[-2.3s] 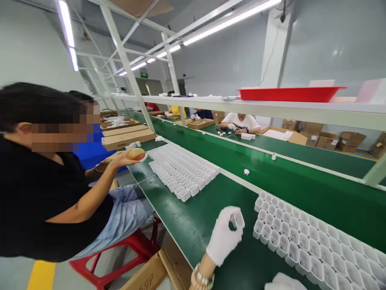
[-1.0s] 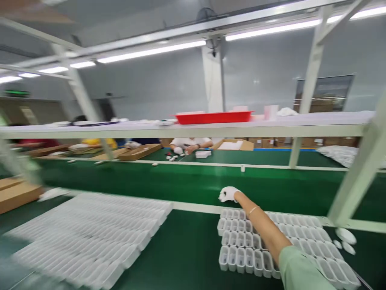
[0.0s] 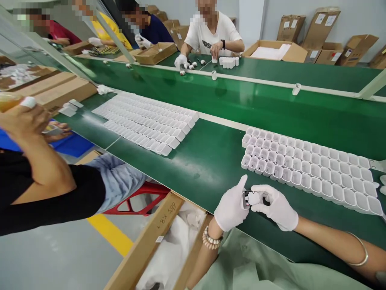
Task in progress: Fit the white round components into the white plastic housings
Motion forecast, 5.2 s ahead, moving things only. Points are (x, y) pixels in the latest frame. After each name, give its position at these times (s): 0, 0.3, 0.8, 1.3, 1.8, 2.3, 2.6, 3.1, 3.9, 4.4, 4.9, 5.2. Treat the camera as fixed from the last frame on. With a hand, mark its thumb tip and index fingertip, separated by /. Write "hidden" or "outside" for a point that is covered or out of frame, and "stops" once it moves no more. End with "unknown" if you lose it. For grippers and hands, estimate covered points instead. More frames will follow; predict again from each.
white round component: (255, 198) (254, 199) (254, 200) (253, 200) (253, 201) (252, 200) (252, 200) (251, 200) (248, 196) (250, 201) (246, 196) (245, 198)
right hand: (251, 208)/(250, 190) (252, 208)/(251, 191) (253, 207)/(250, 193) (253, 205)/(251, 193) (252, 207)/(251, 197) (252, 206)/(251, 195) (252, 206)/(250, 194) (252, 206)/(250, 195) (247, 213)/(246, 184) (249, 206)/(248, 206) (252, 211)/(248, 194) (251, 211)/(247, 200)

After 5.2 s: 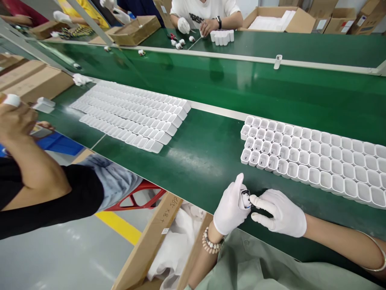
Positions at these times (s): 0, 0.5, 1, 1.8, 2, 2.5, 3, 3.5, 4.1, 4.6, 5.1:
white plastic housing: (245, 200) (247, 199) (251, 197) (256, 190) (256, 191) (254, 192) (257, 192) (308, 109) (327, 115) stops
left hand: (247, 199)/(240, 173) (248, 203)/(245, 177) (261, 215)/(254, 181) (263, 197)/(253, 177) (262, 197)/(255, 177) (263, 196)/(257, 179) (262, 203)/(256, 177) (262, 200)/(255, 173) (261, 194)/(255, 175) (260, 192)/(252, 175) (263, 193)/(257, 178)
right hand: (253, 213)/(248, 200) (250, 219)/(249, 202) (252, 191)/(249, 196) (256, 179)/(258, 198) (256, 182)/(258, 199) (258, 184)/(258, 202) (257, 182)/(259, 199) (309, 106)/(309, 93) (328, 96)/(381, 17) unknown

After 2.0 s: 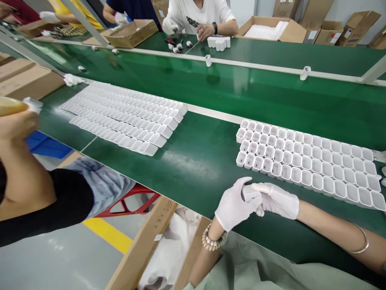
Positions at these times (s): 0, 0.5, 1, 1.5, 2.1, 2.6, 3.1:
white plastic housing: (252, 193) (250, 195) (253, 194) (301, 114) (318, 120) stops
right hand: (251, 185)/(253, 201) (252, 187)/(253, 204) (252, 184)/(254, 202) (300, 111)/(300, 99) (314, 104)/(357, 37) unknown

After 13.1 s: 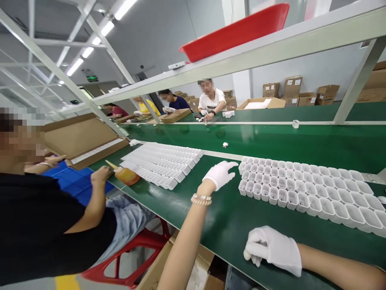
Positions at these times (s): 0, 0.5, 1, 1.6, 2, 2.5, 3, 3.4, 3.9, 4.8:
white plastic housing: (242, 168) (227, 155) (210, 141) (204, 148) (214, 149) (216, 149) (244, 158) (251, 163) (250, 166) (260, 164)
white round component: (225, 144) (225, 144) (225, 144) (225, 144) (231, 147) (205, 138) (247, 151) (271, 152) (268, 157) hidden
right hand: (248, 251)/(251, 266) (248, 251)/(248, 262) (244, 162)/(242, 160) (243, 144)/(243, 143) (246, 146)/(248, 145) (237, 139)/(240, 141) (262, 170)/(263, 146) (268, 171)/(270, 144) (267, 169)/(265, 141) unknown

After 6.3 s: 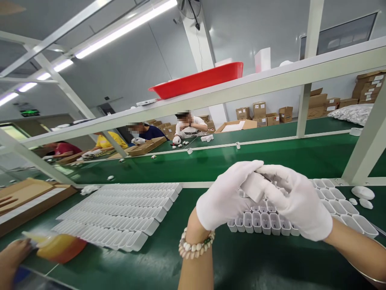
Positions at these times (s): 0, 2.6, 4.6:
white plastic housing: (255, 187) (295, 171) hidden
left hand: (262, 197)/(265, 166) (223, 199)/(222, 196) unknown
right hand: (259, 182)/(252, 175) outside outside

